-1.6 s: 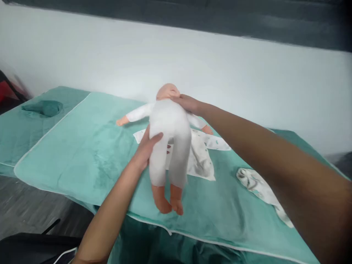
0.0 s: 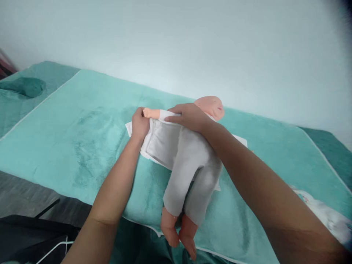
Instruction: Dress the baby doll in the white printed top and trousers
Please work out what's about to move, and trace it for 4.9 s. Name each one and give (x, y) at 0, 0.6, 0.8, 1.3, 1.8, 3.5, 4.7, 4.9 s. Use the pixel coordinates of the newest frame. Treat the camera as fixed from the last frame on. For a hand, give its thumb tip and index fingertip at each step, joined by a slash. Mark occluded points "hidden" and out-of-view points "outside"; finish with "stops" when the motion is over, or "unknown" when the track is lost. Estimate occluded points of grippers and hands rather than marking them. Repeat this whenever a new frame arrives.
baby doll: (197, 153) (196, 153) (195, 153) (193, 152) (190, 151) (183, 154) (187, 153) (187, 153)
white printed baby top: (173, 144) (173, 145) (173, 145) (171, 144) (174, 141) (176, 140) (185, 148) (185, 148)
left hand: (148, 114)/(149, 114) (151, 112)/(152, 119) (160, 123)/(157, 123) (145, 111)/(144, 113) (171, 121)/(172, 118) (212, 145)/(215, 150) (158, 182)/(158, 183) (171, 168)/(172, 165)
right hand: (166, 118)/(165, 116) (173, 118)/(172, 113) (173, 117)/(171, 114) (169, 117)/(172, 117) (188, 112)/(182, 110) (203, 137)/(206, 124) (206, 140)/(204, 142) (218, 140)/(214, 140)

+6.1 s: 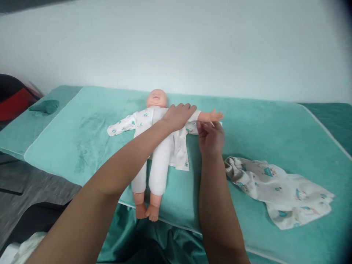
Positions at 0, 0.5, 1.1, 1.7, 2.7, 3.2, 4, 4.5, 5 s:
baby doll: (155, 139) (148, 138) (144, 134) (151, 141) (147, 140) (147, 140) (147, 140) (147, 139) (153, 124)
white printed baby top: (163, 136) (170, 142) (164, 137) (156, 131) (140, 133) (138, 133) (138, 132) (140, 133) (149, 117)
left hand: (185, 118)/(192, 111) (172, 113)/(184, 111) (174, 115)/(178, 109) (151, 107)/(155, 107) (111, 127)/(115, 125) (106, 128)/(110, 126) (105, 128)/(106, 123) (134, 129)/(138, 129) (142, 116)/(142, 113)
right hand: (204, 121)/(205, 117) (189, 122)/(190, 123) unknown

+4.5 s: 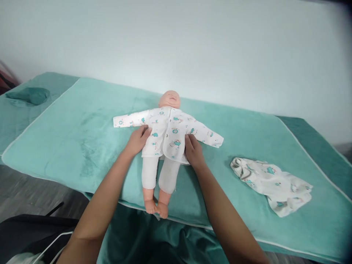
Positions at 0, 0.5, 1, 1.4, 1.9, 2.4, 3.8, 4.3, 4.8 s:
baby doll: (166, 139) (169, 125) stops
white printed baby top: (167, 132) (172, 117) stops
white printed baby trousers: (272, 184) (272, 184) (272, 184) (272, 184) (278, 184) (296, 199) hidden hidden hidden
left hand: (151, 128)/(152, 129) (158, 115)/(155, 112) (150, 128)/(151, 125) (150, 140)/(149, 130) (148, 142)/(149, 137) (150, 156)/(152, 149) (154, 171)/(149, 157) (184, 204)/(160, 161) unknown
right hand: (185, 134)/(182, 141) (189, 122)/(186, 126) (194, 131)/(194, 132) (199, 144)/(198, 143) (249, 181)/(250, 171) (210, 165)/(207, 163) (215, 186)/(178, 160) unknown

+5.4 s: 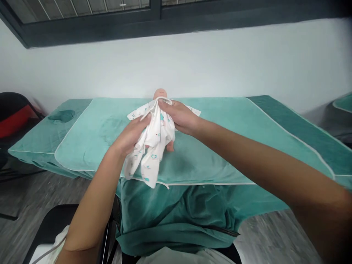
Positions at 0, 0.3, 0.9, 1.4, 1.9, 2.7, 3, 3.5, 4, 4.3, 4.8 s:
white printed baby trousers: (152, 139) (157, 143) (159, 143) (164, 146) (168, 155) (173, 146) (169, 138) (165, 135) (161, 128) (162, 127) (163, 130)
left hand: (154, 117)/(155, 126) (150, 119)/(152, 118) (157, 136)/(160, 132) (165, 142)/(167, 137) (169, 144)/(168, 142) (174, 141)/(175, 136) (168, 125)/(168, 123) (162, 125)/(160, 122) (162, 125)/(161, 125) (160, 125)/(159, 127) (163, 129)/(161, 130)
right hand: (157, 97)/(155, 113) (156, 112)/(155, 125) (158, 113)/(155, 122) (165, 125)/(158, 129) (173, 147)/(170, 143) (181, 133)/(178, 133) (180, 126)/(181, 129) (171, 126)/(171, 123) (165, 118)/(166, 121) (167, 115)/(170, 120) (165, 127)/(166, 126)

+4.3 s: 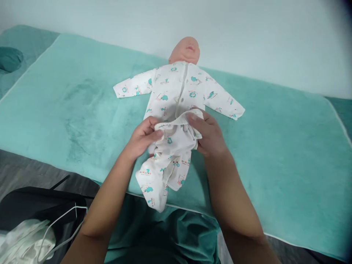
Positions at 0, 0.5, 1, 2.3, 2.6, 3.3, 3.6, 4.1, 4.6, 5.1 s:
white printed baby trousers: (169, 154) (167, 162) (164, 163) (177, 163) (173, 160) (174, 179) (166, 177) (166, 177) (167, 178) (170, 178)
left hand: (164, 133)/(160, 130) (168, 146)/(163, 137) (167, 143)/(157, 136) (180, 160)/(175, 134) (169, 147)/(163, 138) (157, 186)/(150, 179) (146, 184)/(137, 179) (146, 182)/(140, 173) (147, 182)/(146, 182) (147, 179)/(149, 180)
right hand: (186, 116)/(187, 124) (174, 141)/(176, 134) (169, 163)/(170, 153) (183, 145)/(172, 136) (173, 159)/(163, 141) (161, 150)/(164, 147) (160, 151)/(164, 148) (162, 152)/(164, 150) (161, 152)/(161, 150) (166, 151)/(163, 152)

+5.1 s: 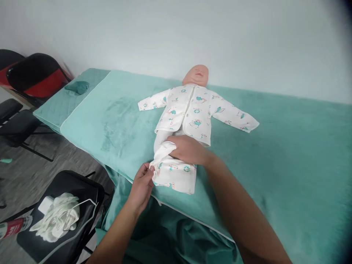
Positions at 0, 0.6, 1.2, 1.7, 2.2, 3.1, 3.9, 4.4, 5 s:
white printed baby trousers: (172, 170) (170, 166) (166, 166) (168, 161) (170, 158) stops
left hand: (153, 165)/(155, 169) (149, 147)/(152, 152) (143, 119)/(148, 134) (150, 133)/(149, 137) (153, 159)/(154, 165) (146, 147)/(147, 153) (157, 146)/(156, 147) (161, 129)/(161, 121) (145, 110)/(146, 114)
right hand: (172, 149)/(170, 150) (163, 151)/(161, 148) (169, 161)/(166, 152) (172, 145)/(167, 144) (175, 143)/(176, 140) (175, 142)/(172, 132) (173, 145)/(172, 141) (186, 128)/(189, 126) (240, 122)/(239, 128)

